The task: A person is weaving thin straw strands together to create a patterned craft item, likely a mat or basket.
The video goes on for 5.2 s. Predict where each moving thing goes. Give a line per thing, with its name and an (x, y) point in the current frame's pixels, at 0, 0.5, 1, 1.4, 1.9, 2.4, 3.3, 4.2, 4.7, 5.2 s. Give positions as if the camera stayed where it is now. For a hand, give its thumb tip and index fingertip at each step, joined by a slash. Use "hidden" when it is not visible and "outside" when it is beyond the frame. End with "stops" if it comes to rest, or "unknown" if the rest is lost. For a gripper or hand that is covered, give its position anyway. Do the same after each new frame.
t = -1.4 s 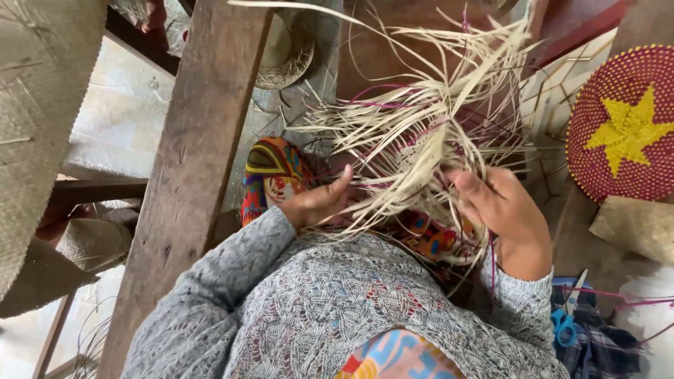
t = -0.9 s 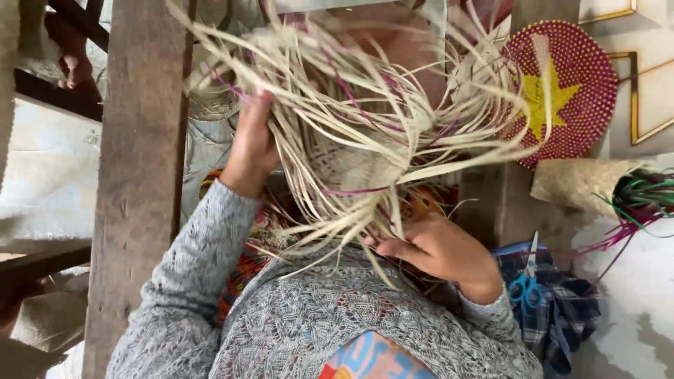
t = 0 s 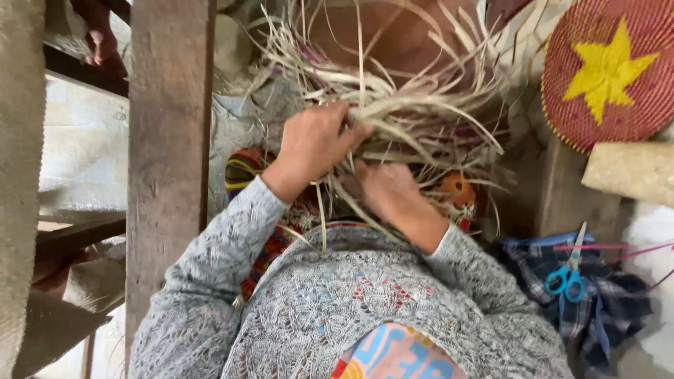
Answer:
unfinished woven straw basket: (371, 116) (359, 115) (359, 125) (363, 119) (368, 115) stops
single pale straw strand: hidden (355, 225) (347, 226) (364, 238) (444, 284) (436, 211) (457, 197) (477, 185) (487, 96) (540, 92)
blue-handled scissors: (570, 272) (570, 272) (570, 272) (570, 272) (570, 272) (570, 272) (575, 274) (426, 241) (458, 175) (375, 223)
left hand: (370, 136)/(342, 133) (342, 92)/(324, 115) (374, 141)/(350, 134) (358, 163)/(339, 131) (393, 287)/(397, 297) (305, 223)/(302, 229) (276, 210)/(281, 217) (286, 223)/(296, 218) (255, 195)/(261, 182) (334, 189)/(341, 193)
right hand: (346, 187)/(357, 171) (410, 205)/(402, 161) (377, 236)/(379, 222) (412, 251)/(415, 253) (496, 294)/(490, 288) (593, 276)/(593, 277) (572, 258)/(580, 264) (421, 192)/(399, 200) (445, 131)/(441, 131) (347, 193)/(343, 202)

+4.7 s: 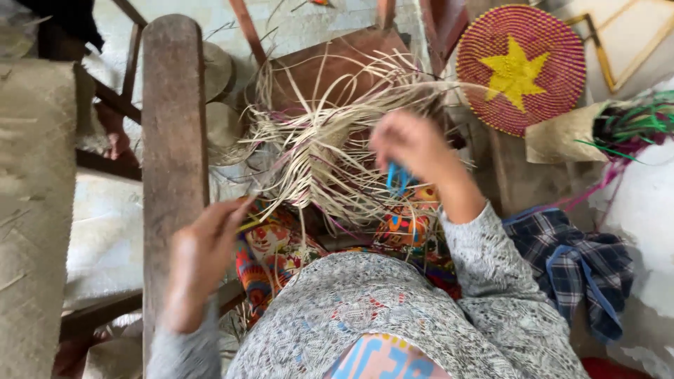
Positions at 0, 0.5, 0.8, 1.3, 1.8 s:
single pale straw strand: (405, 107) (438, 95) (405, 138) (381, 137) (407, 143)
blue-handled scissors: (397, 168) (342, 222) (358, 210) (370, 205) (370, 190)
left hand: (241, 221)/(245, 211) (305, 203)/(311, 205) (299, 211)/(304, 210) (286, 197)/(293, 191) (290, 190)/(297, 179)
right hand: (379, 139)/(377, 139) (313, 201)/(313, 212) (339, 182)/(337, 198) (338, 163)/(332, 160) (351, 146)/(345, 159)

